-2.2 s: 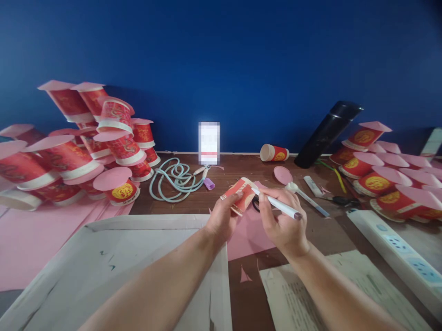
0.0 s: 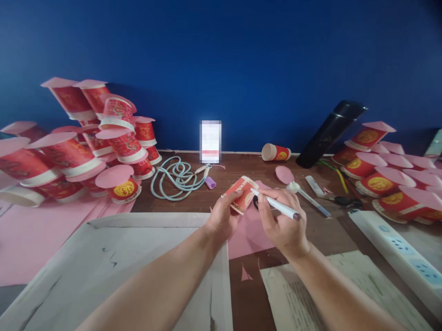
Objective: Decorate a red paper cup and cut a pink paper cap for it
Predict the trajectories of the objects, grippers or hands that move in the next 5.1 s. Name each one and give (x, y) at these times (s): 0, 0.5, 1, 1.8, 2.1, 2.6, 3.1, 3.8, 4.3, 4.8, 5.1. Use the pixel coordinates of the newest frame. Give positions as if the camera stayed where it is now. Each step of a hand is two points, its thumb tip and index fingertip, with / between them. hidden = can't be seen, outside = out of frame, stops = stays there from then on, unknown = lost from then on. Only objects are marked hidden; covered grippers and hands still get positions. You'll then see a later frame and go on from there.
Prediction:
left hand: (242, 189)/(248, 187) (242, 189)/(248, 187) (241, 189)/(247, 187) (241, 189)/(248, 188) (241, 189)/(248, 187) (241, 191)/(246, 183) (247, 199)/(249, 184) unknown

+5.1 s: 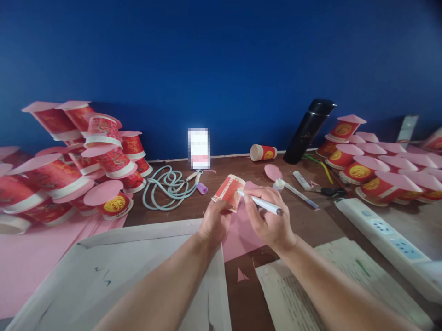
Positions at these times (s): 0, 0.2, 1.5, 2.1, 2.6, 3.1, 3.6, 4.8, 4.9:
red paper cup with gold emblem: (229, 192) (230, 192) (228, 192) (236, 195) (246, 190) (250, 191) (243, 190) stops
white marker pen: (262, 202) (262, 202) (265, 198) (260, 189) (271, 188) (270, 189) (269, 190) (263, 193) (266, 192)
left hand: (234, 202)/(237, 193) (234, 202)/(236, 194) (229, 203)/(229, 188) (235, 210)/(240, 192) (255, 203)/(257, 194) (250, 201)/(254, 195) (241, 200)/(245, 197) (246, 204)/(246, 200) (251, 206)/(252, 199)
right hand: (248, 200)/(246, 194) (248, 200)/(245, 194) (252, 196)/(249, 185) (251, 187)/(251, 179) (263, 184)/(262, 177) unknown

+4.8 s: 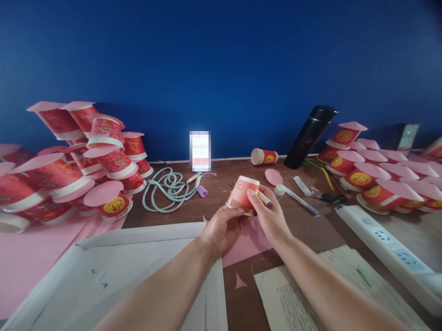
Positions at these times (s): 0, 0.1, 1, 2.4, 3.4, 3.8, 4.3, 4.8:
red paper cup with gold emblem: (243, 195) (245, 194) (233, 187) stops
white marker pen: (264, 198) (266, 198) (263, 209) (262, 209) (262, 208) (262, 207) (260, 206) (265, 205)
left hand: (246, 209)/(246, 204) (251, 211)/(252, 204) (235, 199)/(234, 197) (233, 198)/(232, 198) (231, 197)/(231, 197) (231, 198)/(230, 198) (230, 198)/(229, 197) (226, 197)/(225, 196)
right hand: (251, 191)/(251, 187) (252, 190)/(253, 188) (249, 205)/(245, 197) (250, 204)/(245, 199) (251, 203)/(246, 199) (250, 202)/(246, 199) (249, 202)/(246, 200) (253, 200)/(249, 194)

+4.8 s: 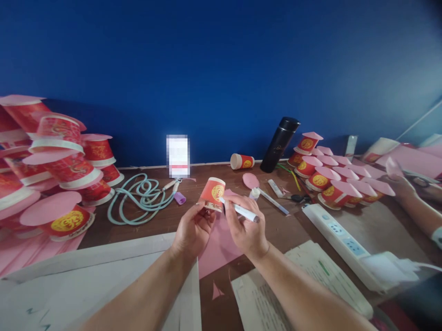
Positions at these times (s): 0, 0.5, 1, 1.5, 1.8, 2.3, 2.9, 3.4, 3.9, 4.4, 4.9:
red paper cup with gold emblem: (212, 194) (215, 194) (221, 195) (222, 195) (219, 196) (216, 198) (215, 199) (215, 199) (215, 193) (210, 189) (210, 188)
white marker pen: (240, 210) (236, 201) (238, 203) (237, 202) (235, 204) (233, 206) (232, 206) (232, 206) (235, 202) (238, 209) (239, 212)
left hand: (204, 203)/(203, 202) (204, 203)/(204, 202) (217, 205)/(221, 202) (227, 211)/(229, 207) (232, 218)/(230, 211) (230, 220)/(229, 214) (228, 221)/(230, 215) (225, 221)/(229, 215) (222, 210)/(222, 200) (211, 203)/(210, 200) (211, 203)/(211, 200)
right hand: (229, 206)/(224, 200) (225, 197)/(227, 191) (224, 198)/(223, 194) (223, 198)/(225, 194) (221, 200)/(223, 195) (220, 202)/(219, 196) (219, 202)/(219, 197) (220, 202)/(219, 198) (226, 198)/(223, 193) (228, 207)/(226, 192) (225, 209)/(223, 202)

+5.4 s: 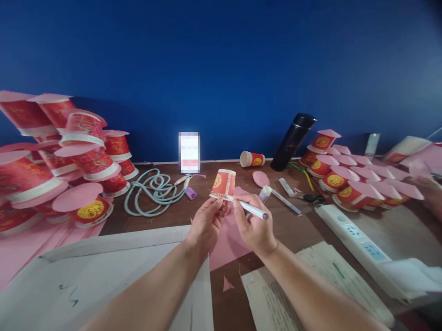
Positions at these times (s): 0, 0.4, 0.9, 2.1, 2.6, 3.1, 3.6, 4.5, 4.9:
left hand: (224, 199)/(222, 198) (226, 200)/(223, 198) (230, 201)/(227, 200) (229, 201)/(227, 200) (223, 199)/(221, 199) (221, 198)/(220, 199) (228, 200)/(226, 201) (232, 202)/(231, 201) (232, 202)/(231, 202)
right hand: (236, 204)/(234, 199) (237, 204)/(234, 200) (237, 203)/(233, 197) (237, 203)/(234, 198) (236, 204)/(234, 200) (241, 201)/(240, 192) stops

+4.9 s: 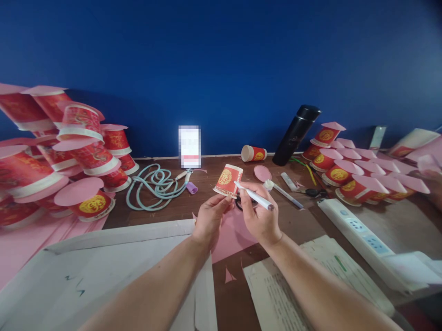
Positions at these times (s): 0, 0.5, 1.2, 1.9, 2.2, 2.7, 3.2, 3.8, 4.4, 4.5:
red paper cup with gold emblem: (229, 181) (229, 181) (230, 181) (230, 181) (230, 180) (230, 178) (239, 184) (224, 192) stops
white marker pen: (254, 195) (254, 198) (254, 198) (257, 201) (257, 199) (250, 192) (248, 194) (244, 196) (265, 195) (267, 194)
left hand: (234, 196)/(233, 196) (234, 197)/(234, 196) (234, 197)/(235, 197) (234, 198)/(236, 197) (233, 196)/(234, 196) (234, 196)/(235, 193) (242, 201)/(245, 198) (223, 192)/(231, 188) (221, 189)/(225, 183) (222, 190)/(226, 182)

